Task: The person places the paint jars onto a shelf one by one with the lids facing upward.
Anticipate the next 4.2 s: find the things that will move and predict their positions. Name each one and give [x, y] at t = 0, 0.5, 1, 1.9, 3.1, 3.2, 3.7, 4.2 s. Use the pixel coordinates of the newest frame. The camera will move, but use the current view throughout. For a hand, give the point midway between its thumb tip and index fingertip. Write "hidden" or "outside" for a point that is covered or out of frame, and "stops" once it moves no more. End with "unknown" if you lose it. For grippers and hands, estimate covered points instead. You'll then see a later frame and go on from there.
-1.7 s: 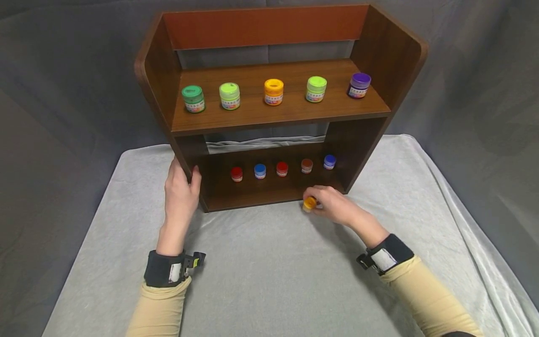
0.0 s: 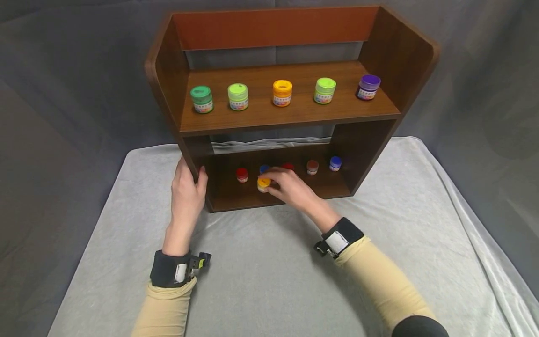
small paint jar with orange-yellow lid: [264, 184] [251, 181] [239, 179] [224, 179] [219, 180] stops
right hand: [263, 184] [252, 182] [241, 180] [226, 180] stops

